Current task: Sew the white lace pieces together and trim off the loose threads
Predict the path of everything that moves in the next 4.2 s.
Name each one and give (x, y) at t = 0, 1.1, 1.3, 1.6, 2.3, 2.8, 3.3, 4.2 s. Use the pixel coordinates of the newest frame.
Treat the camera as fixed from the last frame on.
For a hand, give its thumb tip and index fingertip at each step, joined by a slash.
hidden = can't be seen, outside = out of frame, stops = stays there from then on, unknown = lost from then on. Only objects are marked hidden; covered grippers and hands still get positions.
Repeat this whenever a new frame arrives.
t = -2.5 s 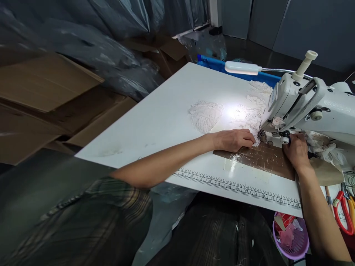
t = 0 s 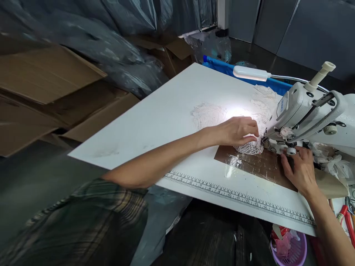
white lace piece: (251, 143) (257, 139) (256, 139) (257, 139) (256, 130) (255, 127) (257, 126) (257, 123)
left hand: (256, 138)/(255, 138) (258, 145)/(254, 148) (257, 146)/(253, 149) (257, 149)/(256, 151) (255, 153)/(252, 153) (255, 153)/(253, 150) (255, 153)/(256, 145) (257, 132)/(260, 135)
right hand: (283, 155)/(281, 154) (273, 151)/(269, 151) (271, 153)/(266, 148) (271, 153)/(264, 149) (265, 157)/(257, 150) (263, 157)/(258, 148) (279, 147)/(272, 156) (280, 156)/(276, 151)

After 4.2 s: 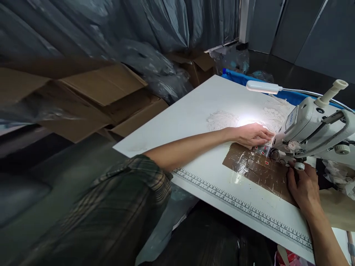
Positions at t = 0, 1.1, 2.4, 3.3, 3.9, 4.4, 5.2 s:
white lace piece: (267, 133) (261, 141) (261, 141) (269, 123) (267, 134) stops
white lace piece: hidden hidden hidden hidden (223, 125) (235, 144) (243, 162)
blue thread snips: hidden (259, 155) hidden (297, 170) (304, 171) stops
left hand: (266, 142)/(270, 145) (241, 180)/(248, 171) (249, 163)/(256, 149) (269, 121)/(273, 116) (227, 133)/(221, 133) (237, 137)/(234, 139) (249, 154)/(247, 155)
right hand: (290, 169)/(287, 163) (264, 154)/(267, 168) (281, 165)/(281, 172) (287, 164)/(292, 157) (286, 168)/(287, 165) (287, 167)/(287, 163) (283, 171)/(280, 165)

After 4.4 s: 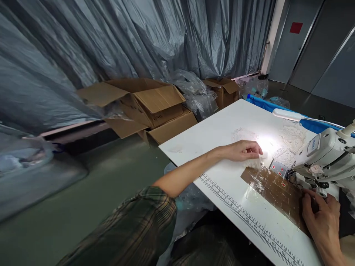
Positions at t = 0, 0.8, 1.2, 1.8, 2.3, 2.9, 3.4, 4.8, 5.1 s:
white lace piece: (254, 160) (259, 179) (264, 227) (266, 185) (266, 189) (268, 194) (269, 181) (273, 176) (273, 177)
left hand: (258, 153)/(254, 155) (266, 171)/(264, 173) (284, 218)/(286, 206) (270, 171)/(271, 171) (282, 184)/(279, 184) (281, 178)/(279, 183) (281, 180)/(278, 173) (273, 184)/(272, 188) (275, 188)/(275, 187)
right hand: (305, 193)/(304, 190) (301, 196)/(297, 189) (280, 230)/(269, 201) (301, 187)/(295, 188) (290, 190)/(286, 183) (279, 197)/(279, 203) (288, 187)/(287, 190) (291, 192)/(282, 181) (288, 191)/(280, 181)

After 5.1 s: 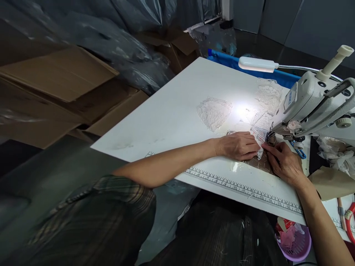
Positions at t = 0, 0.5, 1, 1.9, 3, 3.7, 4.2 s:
white lace piece: (254, 143) (255, 142) (254, 142) (253, 147) (257, 141) (259, 139) (260, 139)
left hand: (256, 153)/(257, 152) (258, 154)/(255, 155) (257, 155)/(254, 157) (255, 164)/(263, 149) (260, 146)/(265, 143) stops
right hand: (269, 153)/(261, 145) (268, 154)/(261, 146) (271, 158)/(260, 149) (267, 162)/(256, 155) (268, 158)/(259, 151) stops

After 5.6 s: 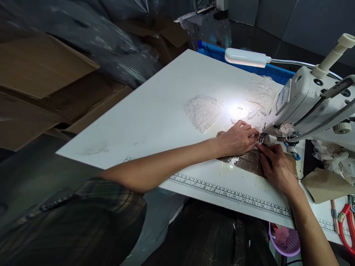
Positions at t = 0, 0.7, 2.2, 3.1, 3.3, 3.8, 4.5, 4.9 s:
white lace piece: (254, 131) (254, 125) (254, 127) (253, 120) (254, 121) (256, 129) stops
blue thread snips: (295, 155) (295, 155) (282, 160) (262, 135) (263, 138) (299, 147) stops
left hand: (256, 142)/(256, 139) (254, 142)/(252, 145) (260, 143)/(261, 137) (257, 138)/(260, 127) (256, 140)/(261, 130) (254, 141)/(253, 143) (256, 139)/(257, 142) (255, 142)/(256, 145)
right hand: (261, 154)/(255, 145) (266, 155)/(261, 150) (276, 153)/(279, 156) (261, 136)/(263, 143) (262, 143)/(262, 148) (268, 154)/(261, 147) (266, 154)/(256, 147) (264, 156)/(252, 149)

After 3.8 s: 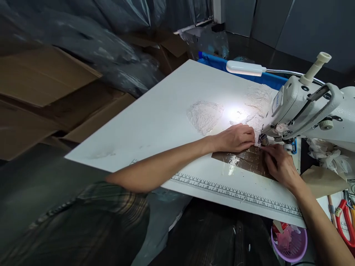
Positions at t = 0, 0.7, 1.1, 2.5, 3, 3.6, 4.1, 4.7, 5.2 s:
white lace piece: (254, 131) (254, 131) (254, 131) (253, 130) (254, 127) (254, 125) stops
left hand: (253, 142)/(252, 145) (255, 140)/(255, 143) (254, 144)/(255, 146) (252, 149)/(253, 149) (252, 150)/(255, 145) (252, 150)/(256, 142) (254, 140)/(259, 134) (233, 103)/(236, 101) (208, 123)/(203, 124)
right hand: (267, 154)/(259, 148) (264, 155)/(255, 148) (262, 156)/(252, 150) (262, 155)/(254, 146) (262, 154)/(256, 145) (275, 146)/(269, 149) (266, 153)/(265, 144) (265, 155)/(263, 146) (266, 156)/(263, 149)

